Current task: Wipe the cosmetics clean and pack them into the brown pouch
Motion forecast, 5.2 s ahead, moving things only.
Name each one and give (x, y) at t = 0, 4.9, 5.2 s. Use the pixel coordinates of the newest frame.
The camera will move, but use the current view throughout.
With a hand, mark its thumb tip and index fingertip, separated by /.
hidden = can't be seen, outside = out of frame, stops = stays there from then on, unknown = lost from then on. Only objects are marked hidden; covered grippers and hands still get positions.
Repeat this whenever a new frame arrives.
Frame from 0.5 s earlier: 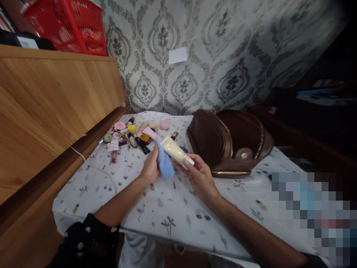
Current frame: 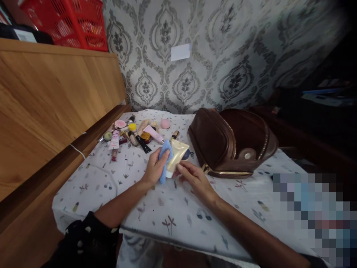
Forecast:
blue cleaning cloth: (164, 159) hidden (225, 103)
pale gold cosmetic tube: (176, 156) hidden (225, 119)
right hand: (177, 165)/(173, 170) (314, 60)/(298, 56) (273, 86)/(258, 85)

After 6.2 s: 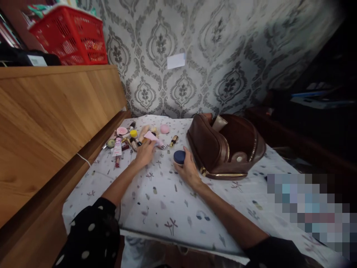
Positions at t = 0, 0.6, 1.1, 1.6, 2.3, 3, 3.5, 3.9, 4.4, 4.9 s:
blue cleaning cloth: hidden hidden (156, 164) (149, 173) (152, 166) (156, 160) (153, 163) (154, 166) (152, 164) (152, 170)
pink tube with silver cap: (153, 138) (155, 137) (160, 167) (163, 168) (166, 168) (167, 165) (163, 167) stops
left hand: (154, 148)/(157, 144) (160, 148)/(167, 146) (156, 169)/(164, 164) (152, 161)/(152, 160) (151, 159)/(153, 156) (152, 160)/(156, 156) (151, 161)/(155, 156) (154, 166)/(157, 162) (153, 160)/(152, 164) (157, 158)/(155, 165)
right hand: (176, 162)/(182, 146) (177, 161)/(185, 145) (175, 164)/(175, 152) (165, 178)/(169, 166) (171, 177)/(173, 175) (173, 172)/(170, 164) (170, 171)/(172, 163) stops

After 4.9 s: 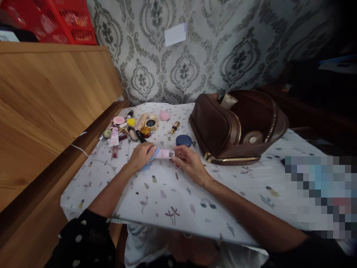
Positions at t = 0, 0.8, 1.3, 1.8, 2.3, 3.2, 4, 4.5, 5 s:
blue cleaning cloth: (151, 158) (158, 166) (153, 167) (152, 166) (148, 158) (145, 157) (143, 156) (143, 156) (147, 155)
pink tube with silver cap: (162, 154) (175, 158) (172, 174) (172, 174) (167, 164) (163, 161) (161, 158) (162, 164) (160, 162)
left hand: (156, 145)/(154, 153) (162, 147)/(154, 160) (157, 146)/(159, 152) (158, 145)/(157, 155) (149, 139)/(153, 150) (144, 137)/(149, 148) (142, 135)/(148, 147) (143, 135)/(148, 145) (141, 134)/(152, 140)
right hand: (170, 157)/(172, 152) (177, 150)/(171, 150) (165, 162)/(164, 174) (162, 166)/(165, 173) (166, 162)/(163, 156) (166, 159)/(166, 158) (170, 170)/(165, 157) (166, 159)/(158, 166) (163, 164)/(160, 166)

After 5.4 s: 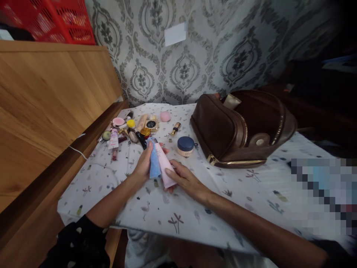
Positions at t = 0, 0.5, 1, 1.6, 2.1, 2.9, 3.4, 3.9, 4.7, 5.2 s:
blue cleaning cloth: (154, 161) (165, 171) (162, 169) (168, 169) (164, 161) (216, 149) (232, 130) (229, 133) (229, 134) (233, 136)
pink tube with silver cap: (164, 165) (171, 152) (167, 156) (167, 147) (169, 143) (253, 117) (276, 118) (272, 114) (242, 105) hidden
left hand: (152, 140)/(162, 145) (167, 151)/(173, 157) (167, 151)/(168, 150) (172, 146)/(171, 145) (165, 133)/(173, 141) (235, 125)/(220, 132) (233, 134)/(241, 122) (223, 133)/(238, 128) (224, 135)/(237, 127) (229, 135)/(242, 128)
right hand: (165, 169)/(165, 171) (169, 166)/(167, 161) (171, 176)/(166, 162) (173, 173)/(171, 150) (173, 166)/(170, 146) (248, 139)/(253, 109) (276, 132)/(274, 109) (277, 120)/(267, 106) (246, 102)/(239, 107) (230, 136)/(226, 130)

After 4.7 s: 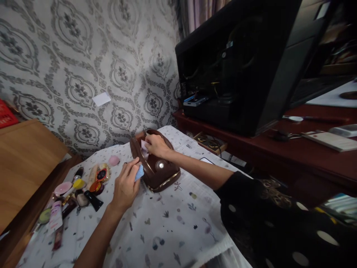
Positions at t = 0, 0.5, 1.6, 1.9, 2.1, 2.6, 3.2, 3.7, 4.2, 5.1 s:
right hand: (145, 144)/(145, 147) (148, 167)/(146, 163) (151, 157)/(152, 153) (151, 157)/(152, 152) (152, 157)/(153, 152) (150, 156)/(152, 152) (145, 141)/(144, 136) (143, 140)/(142, 137) (143, 141)/(144, 140) (123, 142)/(132, 149)

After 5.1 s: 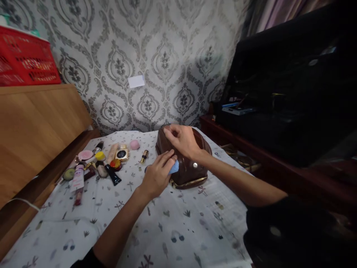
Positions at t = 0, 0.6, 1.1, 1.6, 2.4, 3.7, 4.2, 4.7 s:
blue cleaning cloth: (175, 166) (140, 150) (136, 146) (135, 153) (127, 191) (129, 196) (123, 198) (129, 195)
round pink case: (134, 145) hidden hidden hidden (139, 182) (144, 184) stops
left hand: (170, 168)/(178, 160) (140, 151)/(141, 145) (140, 145)/(137, 139) (141, 149)/(137, 144) (129, 171)/(131, 176) (132, 181)/(132, 174) (129, 190)/(131, 187) (131, 191)/(133, 189)
right hand: (166, 129)/(172, 139) (143, 182)/(152, 191) (141, 191)/(150, 196) (141, 189)/(145, 193) (139, 193)/(140, 175) (140, 190)/(143, 181) stops

